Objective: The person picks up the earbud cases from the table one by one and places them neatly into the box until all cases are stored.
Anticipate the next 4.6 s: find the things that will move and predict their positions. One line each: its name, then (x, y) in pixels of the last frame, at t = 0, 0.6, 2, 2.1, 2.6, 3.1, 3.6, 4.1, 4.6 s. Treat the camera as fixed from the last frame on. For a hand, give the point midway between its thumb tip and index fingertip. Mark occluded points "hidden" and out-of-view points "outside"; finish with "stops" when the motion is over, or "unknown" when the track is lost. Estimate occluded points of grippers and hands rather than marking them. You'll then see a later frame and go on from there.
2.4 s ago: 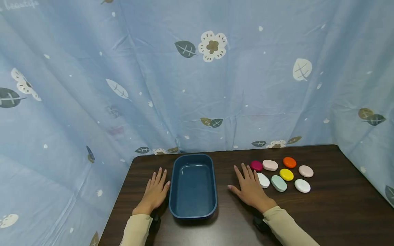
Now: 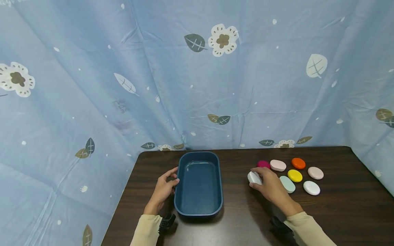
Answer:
white rounded-rectangular earbud case: (255, 178) (240, 171) (204, 164) (202, 164) (196, 167) (193, 169) (190, 174) stops
right hand: (251, 180) (237, 171) (200, 165) (198, 165) (192, 166) (190, 168) (200, 167) (221, 165) (244, 166)

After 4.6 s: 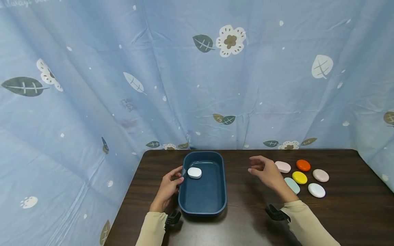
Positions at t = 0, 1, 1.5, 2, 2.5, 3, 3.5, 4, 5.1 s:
magenta earbud case: (268, 166) (268, 166) (267, 166) (265, 166) (262, 166) (259, 168) (254, 166) (242, 162) (218, 162)
right hand: (249, 166) (270, 167) (270, 169) (267, 170) (262, 168) (259, 169) (252, 168) (240, 165) (215, 163)

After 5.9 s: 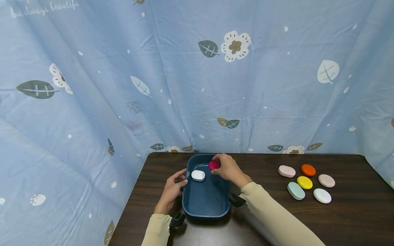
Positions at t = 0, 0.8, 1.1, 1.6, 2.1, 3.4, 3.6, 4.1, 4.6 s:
right hand: (211, 168) (209, 171) (208, 170) (218, 166) (240, 169) (288, 184) (293, 186) (298, 192) (296, 194)

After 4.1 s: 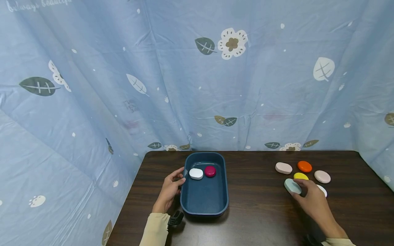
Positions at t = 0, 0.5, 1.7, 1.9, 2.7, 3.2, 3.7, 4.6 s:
mint green earbud case: (293, 187) (293, 187) (273, 186) (265, 185) (240, 178) (224, 177) (212, 177) (198, 180)
right hand: (295, 189) (293, 190) (273, 188) (265, 188) (240, 180) (223, 179) (209, 180) (196, 183)

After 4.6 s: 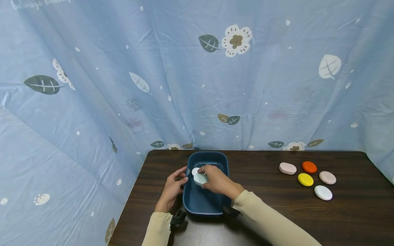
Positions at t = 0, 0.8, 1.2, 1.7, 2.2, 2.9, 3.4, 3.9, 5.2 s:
right hand: (198, 182) (196, 184) (196, 184) (214, 178) (247, 177) (278, 179) (292, 175) (296, 171) (285, 172)

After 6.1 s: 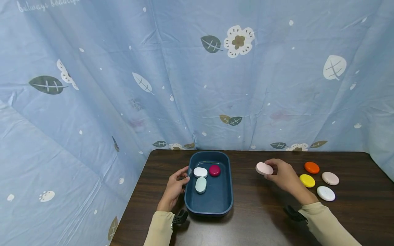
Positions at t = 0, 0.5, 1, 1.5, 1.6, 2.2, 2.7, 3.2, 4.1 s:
pale pink oblong earbud case: (265, 169) (250, 170) (237, 171) (224, 173) (222, 174) (215, 178) (214, 180) stops
right hand: (266, 172) (251, 173) (237, 175) (224, 177) (222, 177) (215, 181) (213, 182) (223, 180) (297, 180)

